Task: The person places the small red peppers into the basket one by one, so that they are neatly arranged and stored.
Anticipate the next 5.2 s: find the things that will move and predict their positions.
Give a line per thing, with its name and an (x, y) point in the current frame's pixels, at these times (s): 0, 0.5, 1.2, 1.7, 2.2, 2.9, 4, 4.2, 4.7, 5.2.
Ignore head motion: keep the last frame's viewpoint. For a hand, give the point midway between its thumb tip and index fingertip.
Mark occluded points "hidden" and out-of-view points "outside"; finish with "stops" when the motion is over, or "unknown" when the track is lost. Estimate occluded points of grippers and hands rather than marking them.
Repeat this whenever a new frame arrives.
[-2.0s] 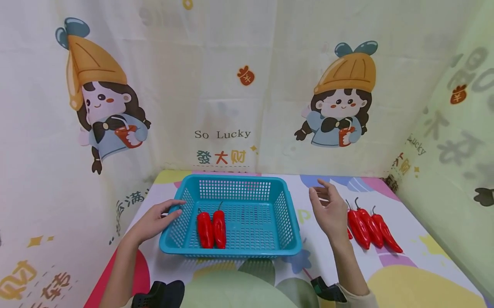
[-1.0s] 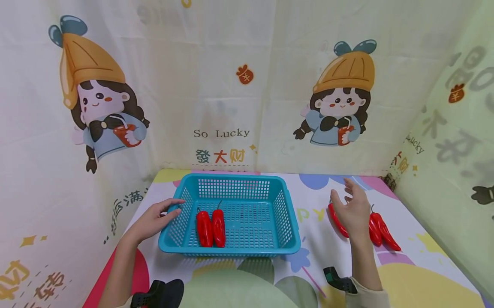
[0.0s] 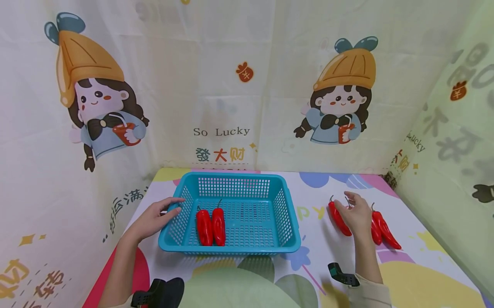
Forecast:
small red pepper: (338, 218) (338, 218) (336, 212) (334, 210) (334, 210) (334, 202) (311, 192) (305, 191) (292, 193) (279, 196)
right hand: (343, 200) (339, 205) (335, 210) (334, 211) (334, 210) (336, 200) (311, 190) (306, 189) (294, 192) (281, 194)

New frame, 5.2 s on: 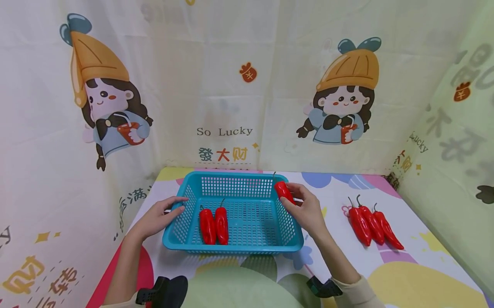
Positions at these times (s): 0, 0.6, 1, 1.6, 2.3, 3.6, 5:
small red pepper: (285, 194) (276, 200) (272, 205) (264, 209) (252, 218) (232, 227) (233, 227)
right hand: (284, 194) (274, 197) (269, 199) (261, 200) (246, 209) (236, 220) (250, 199)

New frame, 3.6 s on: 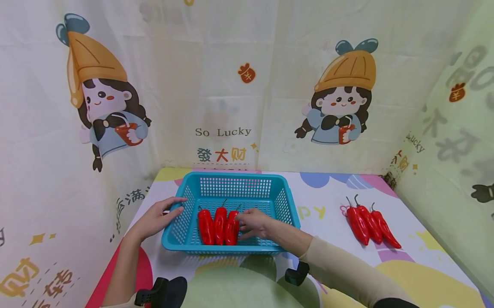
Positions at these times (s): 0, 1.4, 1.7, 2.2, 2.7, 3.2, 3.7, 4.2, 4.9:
right hand: (235, 221) (249, 199) (259, 196) (271, 194) (284, 193) (294, 194) (302, 197) (311, 200) (326, 204)

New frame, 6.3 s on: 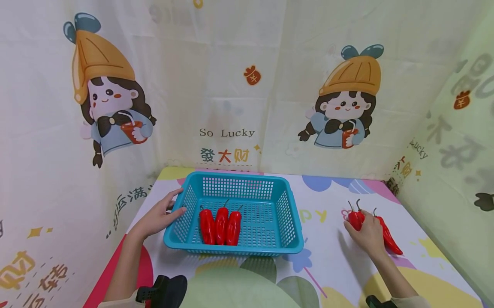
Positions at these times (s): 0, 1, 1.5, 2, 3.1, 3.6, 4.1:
small red pepper: (355, 222) (354, 224) (352, 223) (351, 218) (338, 208) (332, 203) (319, 198)
right hand: (357, 221) (355, 228) (356, 227) (356, 220) (342, 208) (335, 203) (322, 198)

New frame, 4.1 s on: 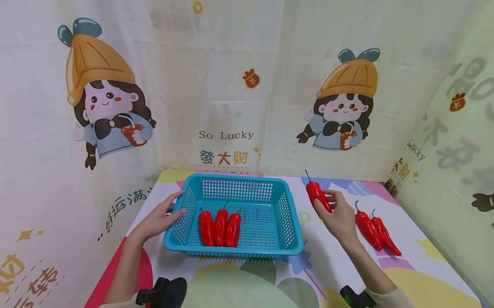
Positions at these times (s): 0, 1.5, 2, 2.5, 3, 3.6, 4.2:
small red pepper: (318, 198) (283, 196) (273, 202) (265, 210) (257, 218) (251, 229) (247, 230)
right hand: (321, 199) (285, 201) (274, 207) (266, 214) (258, 221) (254, 229) (254, 225)

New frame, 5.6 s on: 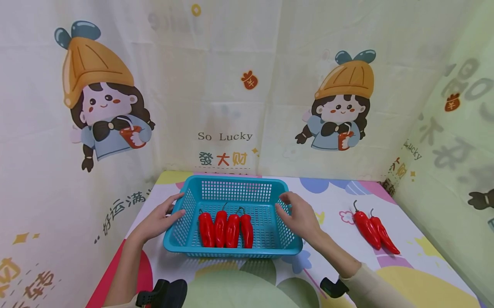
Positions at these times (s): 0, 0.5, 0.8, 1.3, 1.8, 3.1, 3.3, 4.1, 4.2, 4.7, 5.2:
small red pepper: (367, 230) (367, 230) (367, 230) (367, 230) hidden (362, 219) (363, 219) (363, 221) (363, 223) (359, 222) (357, 215)
right hand: (278, 204) (293, 201) (302, 201) (320, 200) (341, 199) (363, 218) (363, 220) (366, 225) (366, 225) (363, 226) (359, 217)

